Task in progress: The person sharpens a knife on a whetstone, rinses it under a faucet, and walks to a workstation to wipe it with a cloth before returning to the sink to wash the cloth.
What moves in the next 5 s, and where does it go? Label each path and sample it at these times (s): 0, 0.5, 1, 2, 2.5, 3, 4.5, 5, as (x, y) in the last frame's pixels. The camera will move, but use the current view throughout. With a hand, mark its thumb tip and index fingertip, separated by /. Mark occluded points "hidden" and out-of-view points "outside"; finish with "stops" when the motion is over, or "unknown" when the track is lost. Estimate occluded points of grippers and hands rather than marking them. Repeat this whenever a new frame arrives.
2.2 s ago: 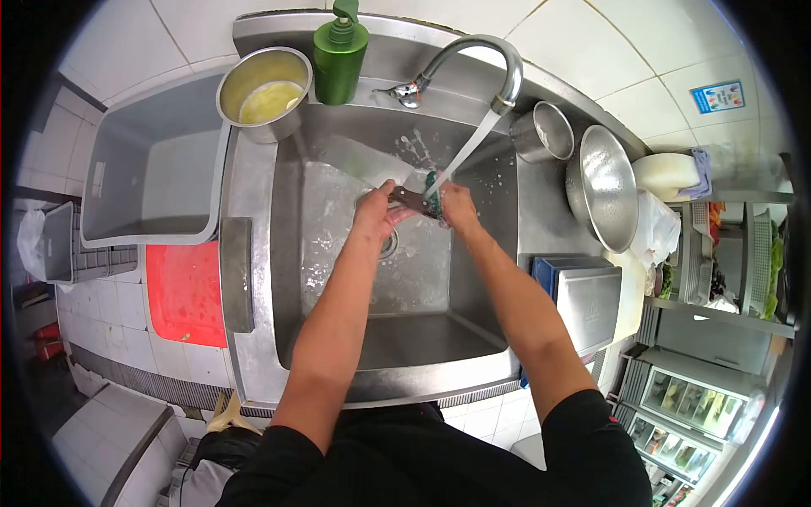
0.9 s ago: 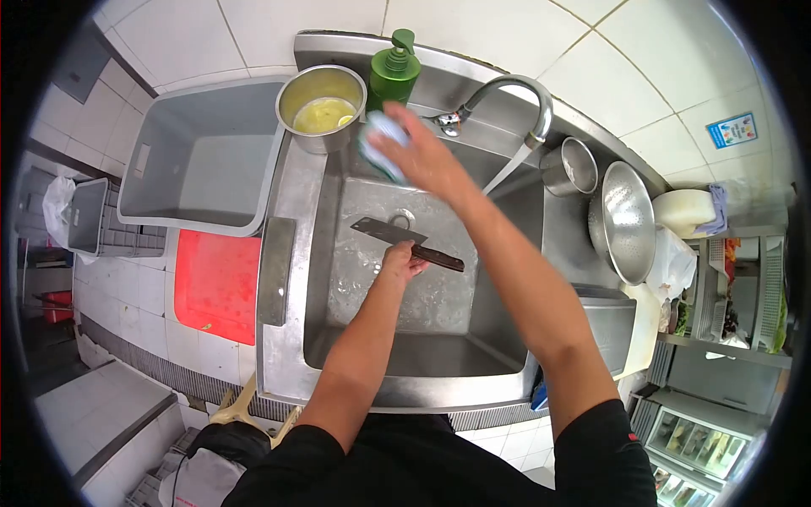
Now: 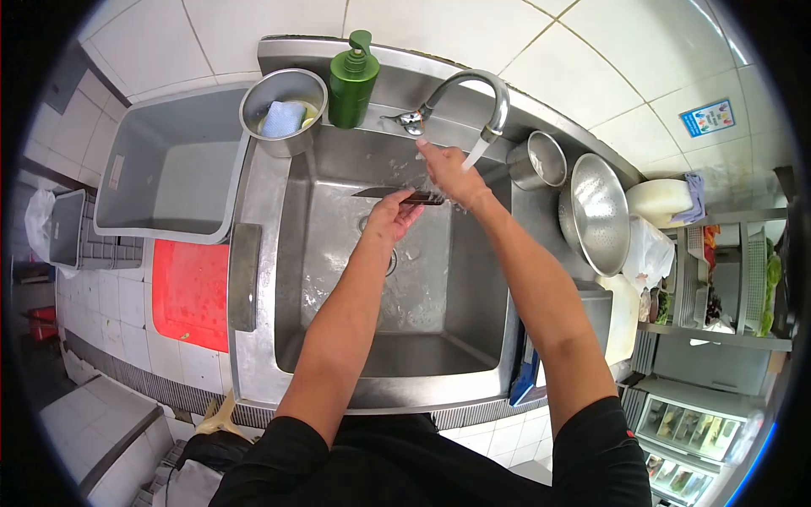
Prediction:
cleaver with dark wooden handle: (395, 194) (393, 186) (395, 187) (414, 219) (425, 313) (419, 325) (504, 482) (499, 494)
left hand: (410, 190)/(412, 191) (397, 187)/(403, 193) (399, 194)/(406, 196) (378, 168)/(374, 174) (392, 150)/(390, 129) (248, 332)/(244, 304) (496, 447)/(485, 449) (589, 412)/(591, 407)
right hand: (418, 146)/(437, 175) (420, 178)/(428, 188) (415, 200)/(426, 211) (431, 264)/(444, 255) (420, 321)/(432, 318) (414, 334)/(425, 336) (493, 494)/(497, 491) (496, 500)/(491, 499)

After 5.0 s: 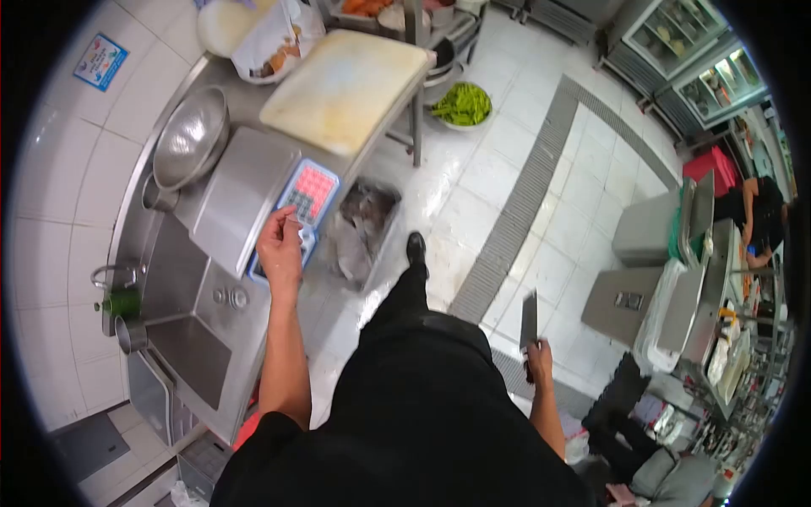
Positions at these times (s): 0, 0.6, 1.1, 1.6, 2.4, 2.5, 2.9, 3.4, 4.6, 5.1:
cleaver with dark wooden handle: (530, 330) (574, 266) (568, 153) (477, 13) (356, 15) (346, 12) (404, 33) (392, 37) (368, 9) (450, 23)
purple cloth: outside outside outside outside (367, 19) (353, 24) (320, 48) (310, 97) (352, 75) (262, 48)
left hand: (292, 219)/(295, 210) outside outside unknown
right hand: (529, 342)/(531, 342) (573, 277)/(574, 279) (574, 156)/(573, 158) (505, 16)/(499, 19) (384, 24)/(384, 28) (382, 25)/(380, 29) (394, 31)/(385, 35) (424, 38)/(415, 42) (406, 10)/(403, 15) (483, 30)/(477, 32)

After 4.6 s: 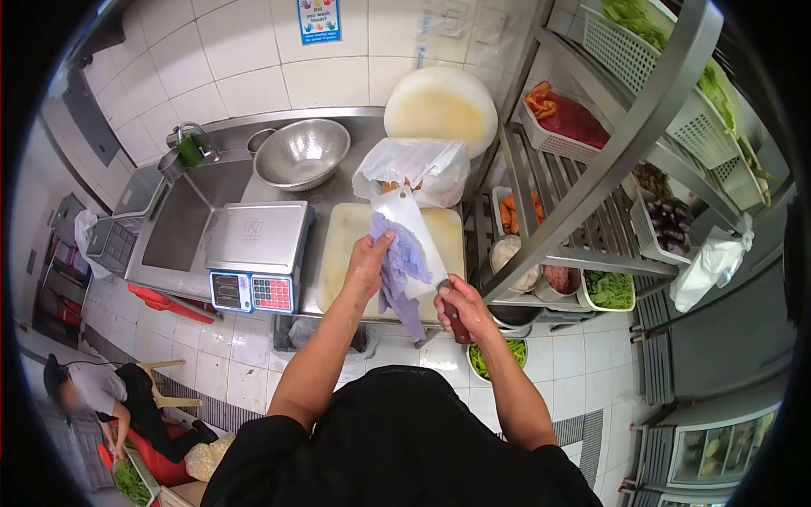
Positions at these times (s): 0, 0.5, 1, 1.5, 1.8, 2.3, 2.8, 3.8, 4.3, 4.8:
cleaver with dark wooden handle: (422, 253) (498, 324) (509, 337) (425, 273) (391, 259) hidden hidden hidden hidden hidden
purple cloth: (400, 266) (397, 164) (434, 66) (434, 66) (434, 66) hidden hidden hidden hidden hidden
left hand: (391, 233)/(398, 235) (408, 118)/(421, 109) (442, 144)/(450, 139) (318, 389)/(319, 390) (310, 448)/(313, 447) (456, 497)/(462, 492) (559, 465)/(557, 461) (644, 469)/(639, 467) (654, 485)/(649, 485) outside
right hand: (442, 290)/(439, 289) (506, 359)/(503, 354) (512, 372)/(510, 365) (447, 303)/(447, 288) (421, 278)/(414, 264) (357, 381)/(351, 378) (425, 500)/(414, 506) outside outside outside

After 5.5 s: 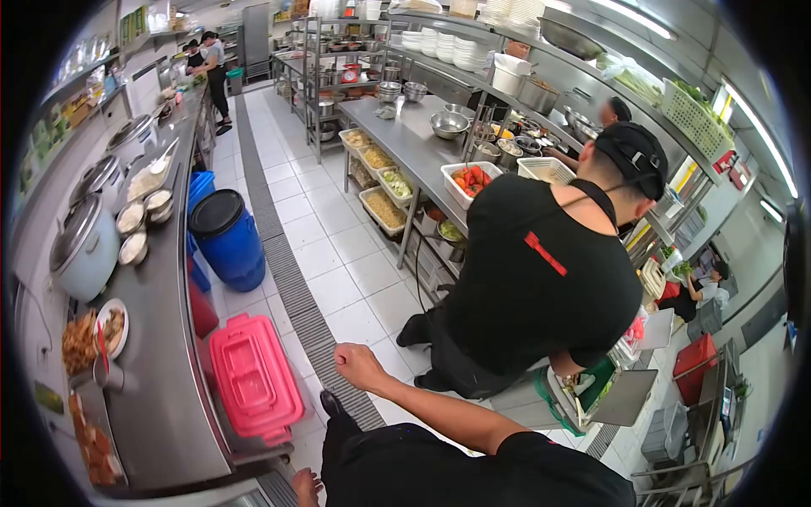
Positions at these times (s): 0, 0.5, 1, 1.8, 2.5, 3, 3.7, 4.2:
white paper towel: hidden hidden hidden (507, 62) (386, 70) (337, 71) (250, 85) (231, 128)
left hand: (307, 470)/(309, 469) (263, 349)/(265, 352) (265, 267)/(267, 272) (289, 210)/(290, 215) (267, 240)/(269, 243) (254, 268)/(256, 271) (292, 354)/(294, 357) (312, 362)/(318, 367)
right hand: (341, 362)/(346, 360) (311, 184)/(314, 186) (468, 74)/(468, 79) (506, 60)/(504, 62) (405, 56)/(400, 53) (341, 33)/(320, 42) (272, 61)/(261, 71) (235, 97)/(238, 100)

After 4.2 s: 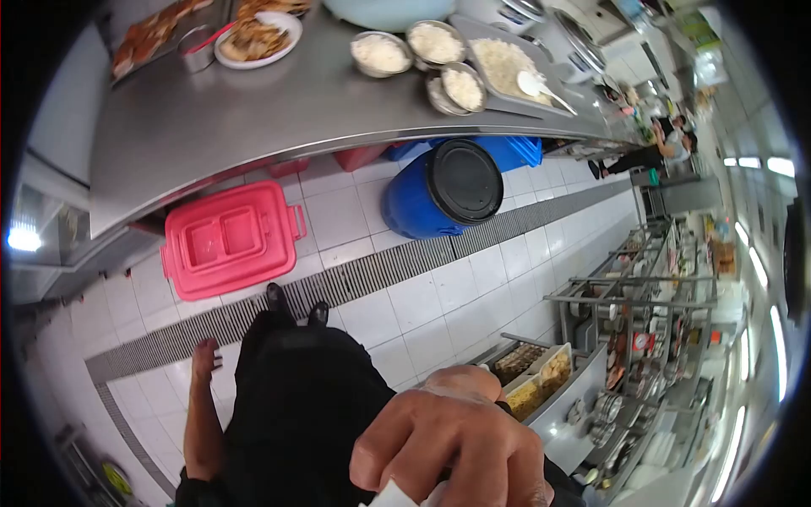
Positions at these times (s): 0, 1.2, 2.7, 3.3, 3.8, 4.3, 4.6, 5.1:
white paper towel: (399, 497) (46, 281) hidden hidden hidden outside hidden hidden
left hand: (212, 339)/(214, 340) (189, 234)/(188, 229) (105, 382)/(109, 381) unknown

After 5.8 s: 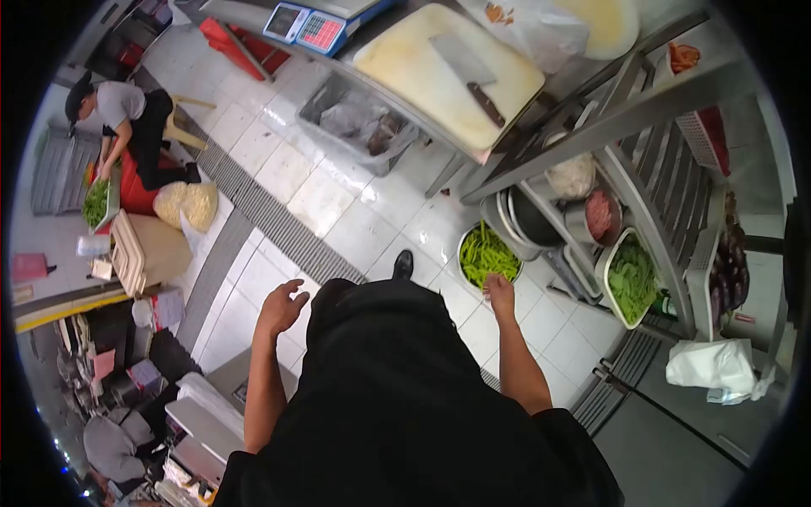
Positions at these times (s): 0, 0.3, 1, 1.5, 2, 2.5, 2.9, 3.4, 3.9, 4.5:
crumpled blue cloth: hidden hidden hidden hidden hidden hidden outside outside (162, 388) (137, 228)
left hand: (305, 294)/(300, 281) (313, 207)/(308, 201) (362, 136)/(371, 137) (342, 442)/(352, 452) outside outside outside outside (158, 399)/(155, 391) (130, 226)/(134, 224)
right hand: (490, 277)/(486, 280) (532, 144)/(523, 145) (395, 318)/(390, 317) (249, 357)/(250, 352) (188, 296)/(191, 293) (232, 336)/(241, 328) (255, 367)/(263, 358) (264, 352)/(270, 350) (300, 303)/(307, 303) (274, 186)/(281, 191)

